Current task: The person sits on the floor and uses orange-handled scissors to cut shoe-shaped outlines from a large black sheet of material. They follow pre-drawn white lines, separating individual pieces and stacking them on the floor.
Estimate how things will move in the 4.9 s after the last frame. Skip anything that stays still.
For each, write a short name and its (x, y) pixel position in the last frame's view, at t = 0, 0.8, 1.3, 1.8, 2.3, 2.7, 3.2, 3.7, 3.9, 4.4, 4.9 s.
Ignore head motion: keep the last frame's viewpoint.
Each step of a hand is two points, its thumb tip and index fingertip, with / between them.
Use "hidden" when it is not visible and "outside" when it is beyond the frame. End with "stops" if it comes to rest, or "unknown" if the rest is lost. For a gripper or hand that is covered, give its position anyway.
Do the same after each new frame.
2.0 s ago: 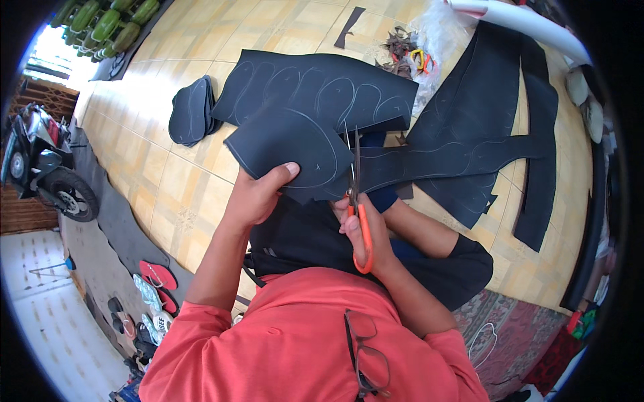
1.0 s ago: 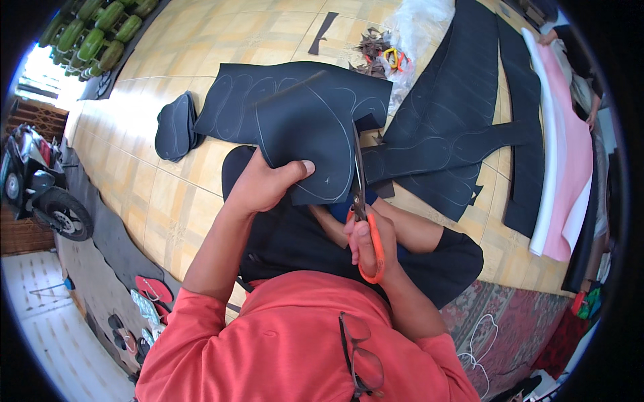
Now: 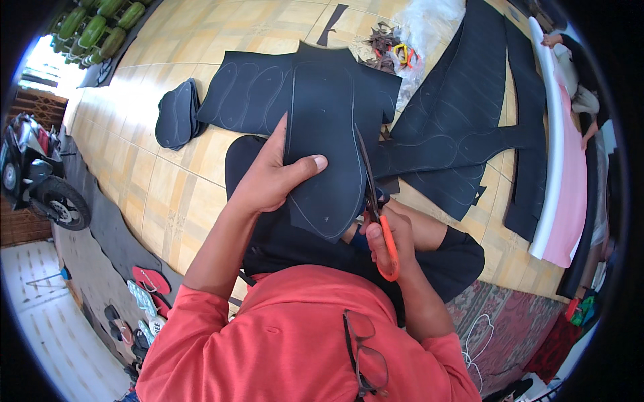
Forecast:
orange-handled scissors: (376, 211) (383, 207) (383, 194) (377, 188) (378, 183) (377, 193) (373, 202) (378, 188) (384, 181) (378, 192) (395, 191)
black sole cutout: (327, 151) (336, 166) (345, 189) (340, 186) (324, 182) (301, 184) (290, 191) (283, 189) (306, 133) (277, 155) (341, 167)
black offcut with thin tail: hidden hidden hidden hidden hidden hidden (391, 153) (342, 172) (323, 179) stops
left hand: (324, 160)/(314, 111) (333, 138)/(315, 90) (342, 159)/(321, 107) (332, 123)/(336, 114) (333, 125)/(335, 126) (331, 145)/(329, 150) (330, 178)/(328, 177) (320, 165)/(324, 158) (280, 97)/(272, 80) (246, 157)/(245, 141) (325, 139)/(337, 134)
right hand: (366, 224)/(365, 225) (364, 216)/(361, 209) (355, 209)/(355, 185) (363, 190)/(344, 194) (373, 194)/(359, 204) (375, 206)/(363, 219) (373, 214)/(366, 227) (386, 194)/(373, 217) (384, 186)/(364, 195) (366, 198)/(359, 204) (363, 212)/(369, 205)

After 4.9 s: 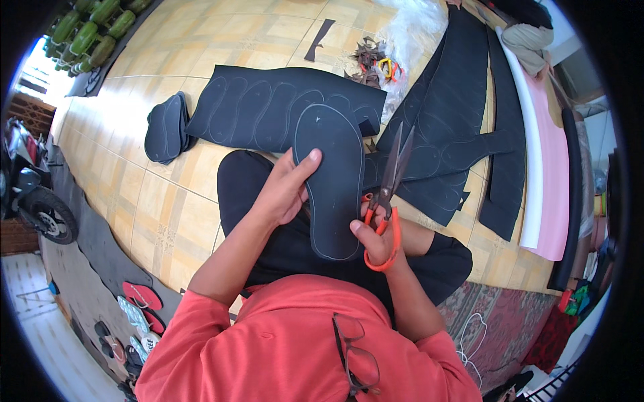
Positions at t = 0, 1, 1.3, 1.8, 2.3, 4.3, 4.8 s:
orange-handled scissors: (384, 201) (375, 205) (369, 206) (358, 195) (339, 185) outside (429, 78)
black sole cutout: (333, 181) (324, 207) (313, 210) (234, 162) (166, 132) (207, 119) (229, 104)
wide black sheet with sole outlines: (282, 106) (282, 106) (282, 106) (282, 106) (282, 106) (331, 47) outside
stack of black sole cutouts: (167, 129) (167, 129) (167, 129) (167, 129) (167, 129) (220, 117) (241, 105)
left hand: (318, 154)/(328, 149) (328, 183)/(328, 178) (321, 187)/(323, 184) (220, 132)/(211, 130) (162, 118)/(147, 124) (210, 129)/(205, 119) (237, 118)/(212, 104)
right hand: (355, 222)/(360, 215) (363, 214)/(371, 223) (361, 215)/(364, 227) (359, 200)/(347, 214) (338, 188)/(333, 206) outside (518, 5)/outside

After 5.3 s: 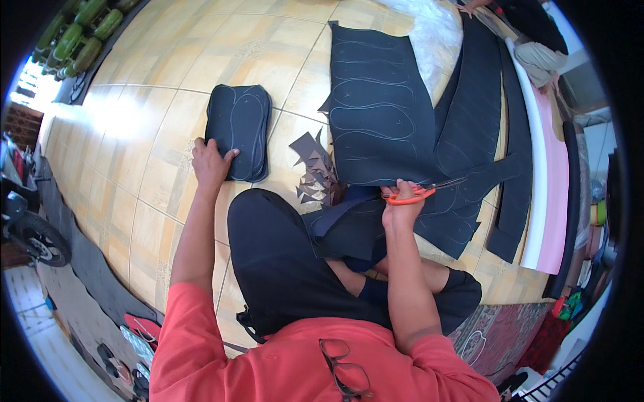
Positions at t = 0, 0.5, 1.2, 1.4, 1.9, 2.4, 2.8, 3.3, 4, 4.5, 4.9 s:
orange-handled scissors: (423, 191) (385, 185) (425, 230) (438, 232) (443, 234) (450, 208) (527, 303) (406, 280) (364, 262) (369, 261) (377, 261)
long black strip with sole outlines: (453, 193) (453, 193) (453, 193) (453, 193) (453, 193) (453, 193) (448, 206) (454, 219) (445, 244) (441, 253) (472, 275)
wide black sheet with sole outlines: (377, 106) (430, 170) stops
black offcut with thin tail: (347, 231) (345, 239) (422, 151) (460, 149) (418, 208) (454, 182) (503, 275) (485, 299) stops
left hand: (237, 153)/(215, 147) (330, 226)/(320, 203) (441, 110)/(447, 108) (464, 114)/(466, 115) (393, 248)/(397, 249) (396, 232)/(393, 229) (389, 198)/(393, 204) (381, 190)/(379, 174) (356, 215)/(349, 196) (353, 228)/(349, 216) (355, 244)/(352, 230)
right hand: (399, 181)/(410, 181) (367, 194)/(371, 190) (410, 231)/(410, 231) (422, 229)/(421, 230) (429, 229)/(429, 231) (447, 215)/(454, 214) (516, 295)/(520, 295) (408, 288)/(389, 294) (360, 269)/(349, 269) (371, 267)/(351, 276) (376, 265)/(358, 274)

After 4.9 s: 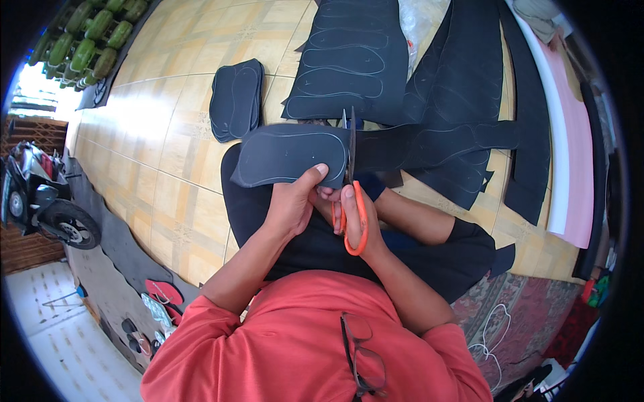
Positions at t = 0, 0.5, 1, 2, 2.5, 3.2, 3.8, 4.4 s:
orange-handled scissors: (351, 186) (354, 195) (354, 206) (362, 211) (376, 218) (373, 198) (378, 193) (378, 199)
black sole cutout: (294, 156) (276, 124) (281, 123) (297, 132) (323, 146) (330, 180) (325, 191) (306, 205)
thin black trimming: hidden hidden hidden hidden hidden (376, 182) (412, 196) hidden
left hand: (322, 165)/(320, 154) (312, 159)/(309, 135) (300, 156)/(300, 126) (300, 154)/(297, 115) (320, 155)/(314, 118) (311, 151)/(301, 123) (319, 166)/(315, 136) (318, 186)/(325, 158)
right hand: (347, 187)/(336, 204) (343, 208)/(344, 200) (344, 221)/(348, 229) (356, 222)/(355, 227) (356, 224)/(352, 212) (355, 201)/(349, 201) (370, 199)/(366, 208) (375, 209)/(373, 226)

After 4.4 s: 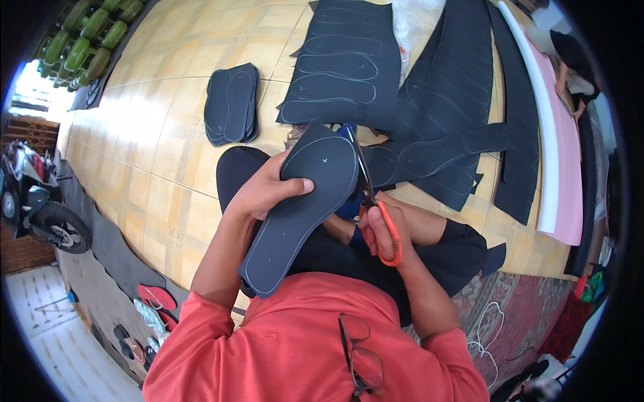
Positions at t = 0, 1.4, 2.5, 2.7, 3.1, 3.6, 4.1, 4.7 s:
orange-handled scissors: (371, 199) (369, 193) (374, 193) (389, 188) (375, 204) (376, 190) (376, 188) (381, 189)
black sole cutout: (302, 206) (291, 112) (314, 124) (331, 131) (319, 166) (332, 198) (305, 197) (224, 103)
left hand: (314, 187)/(320, 160) (335, 140)/(328, 125) (337, 173)/(336, 158) (344, 185)/(345, 167) (306, 119)/(311, 110) (336, 155)/(340, 146) (320, 157)/(324, 149) (216, 126)/(215, 125)
right hand: (369, 209)/(367, 225) (352, 204)/(360, 195) (368, 199)/(363, 211) (369, 198)/(365, 203) (357, 219)/(358, 216) (360, 202)/(368, 200) (368, 198)/(368, 212) (378, 194)/(368, 208)

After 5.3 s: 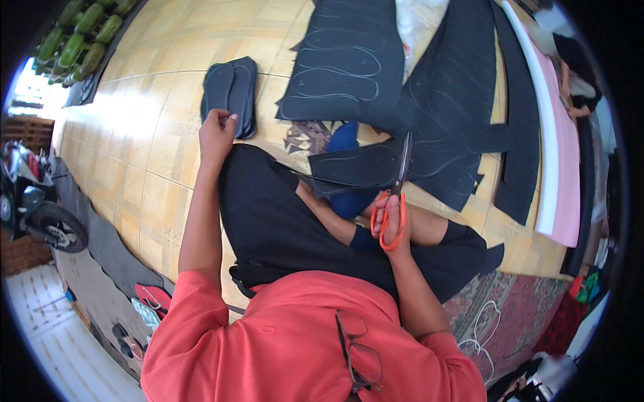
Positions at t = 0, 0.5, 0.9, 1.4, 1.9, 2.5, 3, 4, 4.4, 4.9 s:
orange-handled scissors: (395, 193) (418, 195) (416, 194) (425, 192) (440, 200) (425, 196) (403, 194) (367, 201) (355, 200) (354, 191)
long black strip with sole outlines: (413, 158) (413, 158) (420, 151) (430, 157) (430, 157) (415, 146) (400, 140) (391, 135) (388, 122) (385, 144)
thin black trimming: (307, 177) (352, 149) (336, 165) (352, 159) (416, 217) (450, 198) stops
left hand: (234, 118)/(227, 119) (334, 154)/(326, 150) (317, 143)/(325, 151) (314, 184)/(293, 145) (375, 212)/(376, 206) (343, 154)/(341, 165) (303, 130)/(308, 123) (337, 129)/(332, 115) (334, 122)/(327, 104) (331, 148)/(324, 130)
right hand: (393, 196)/(378, 206) (415, 194)/(398, 203) (412, 192)/(395, 201) (420, 191)/(402, 199) (436, 199)/(416, 201) (419, 194)/(407, 200) (391, 198)/(385, 205) (367, 202)/(353, 219) (355, 200)/(336, 217) (357, 190)/(334, 208)

